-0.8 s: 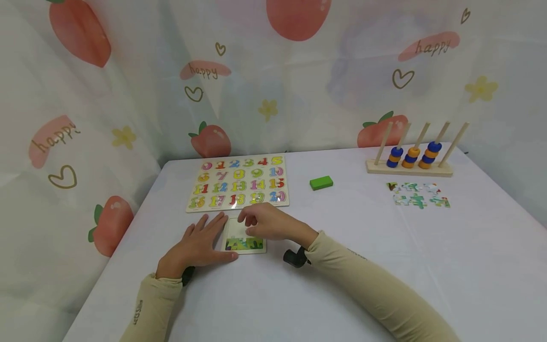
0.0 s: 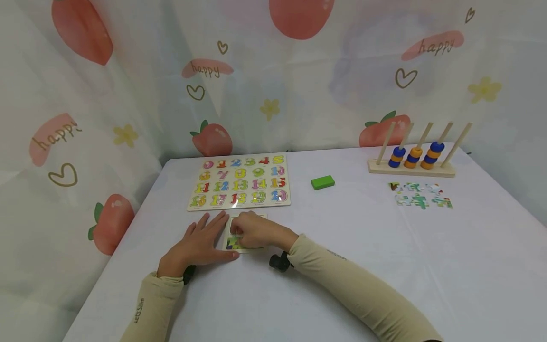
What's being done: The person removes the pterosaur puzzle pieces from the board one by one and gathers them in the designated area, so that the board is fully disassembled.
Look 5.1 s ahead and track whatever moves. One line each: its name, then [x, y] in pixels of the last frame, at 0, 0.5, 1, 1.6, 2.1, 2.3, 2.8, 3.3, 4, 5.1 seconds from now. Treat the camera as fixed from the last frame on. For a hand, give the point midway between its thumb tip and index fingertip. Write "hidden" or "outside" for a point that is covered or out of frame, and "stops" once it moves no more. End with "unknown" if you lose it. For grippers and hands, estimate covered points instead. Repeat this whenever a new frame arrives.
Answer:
green and brown corner puzzle piece: [233, 243] [234, 242] [233, 240] [242, 232] [253, 228] [257, 226] [269, 220] [289, 216] [316, 209] [355, 201]
right hand: [246, 239] [247, 238] [244, 232] [253, 223] [264, 218] [268, 216] [281, 212] [300, 207] [326, 199] [364, 192]

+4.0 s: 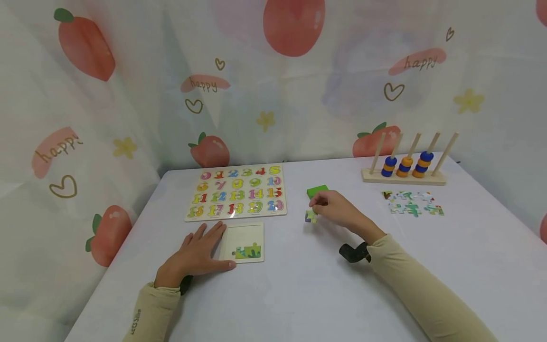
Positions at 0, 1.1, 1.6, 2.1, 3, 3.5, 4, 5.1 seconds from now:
green and brown corner puzzle piece: [311, 217] [349, 208] [373, 205] [389, 207] [405, 222] stops
right hand: [321, 206] [357, 199] [383, 196] [398, 199] [411, 213] [410, 211] [397, 205] [353, 204]

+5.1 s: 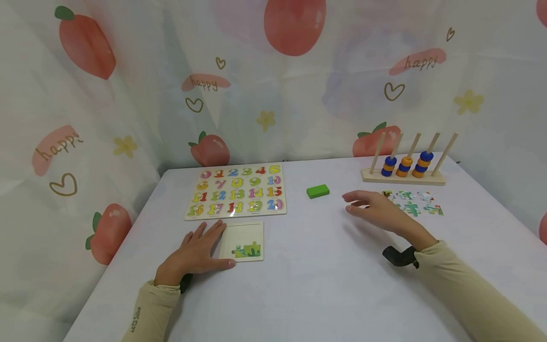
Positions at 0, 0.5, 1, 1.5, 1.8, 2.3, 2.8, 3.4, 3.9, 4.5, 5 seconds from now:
green and blue edge puzzle piece: [241, 251] [241, 251] [241, 251] [241, 251] [241, 251] [241, 251] [241, 251] [240, 251] [239, 250] [252, 241] [283, 231]
right hand: [352, 203] [323, 212] [294, 221] [268, 229] [261, 234] [254, 242] [255, 250] [254, 249] [252, 245] [265, 236] [296, 226]

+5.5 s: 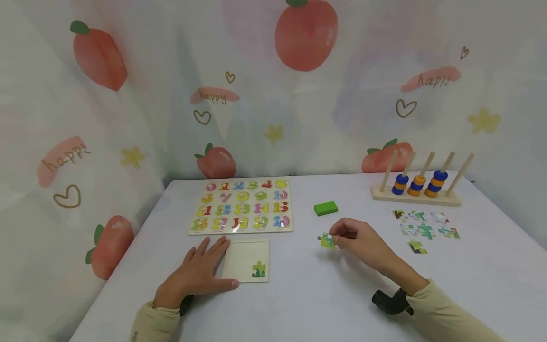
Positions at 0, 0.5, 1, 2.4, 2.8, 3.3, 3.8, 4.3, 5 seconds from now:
green and blue edge puzzle piece: [327, 240] [370, 232] [403, 228] [436, 242] stops
right hand: [339, 236] [381, 227] [414, 222] [453, 235] [452, 238] [451, 233] [403, 219] [344, 216] [291, 232]

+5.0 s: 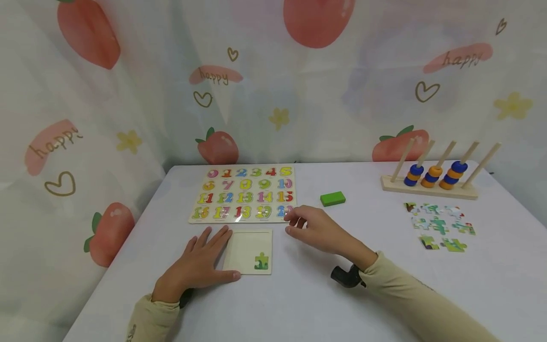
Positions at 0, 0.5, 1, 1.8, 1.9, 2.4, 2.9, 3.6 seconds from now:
green corner puzzle piece with dark leaves: [262, 262] [262, 262] [262, 262] [261, 263] [261, 262] [273, 256] [301, 246] hidden
right hand: [296, 226] [276, 240] [270, 261] [270, 254] [271, 253] [284, 245] [312, 236] unknown

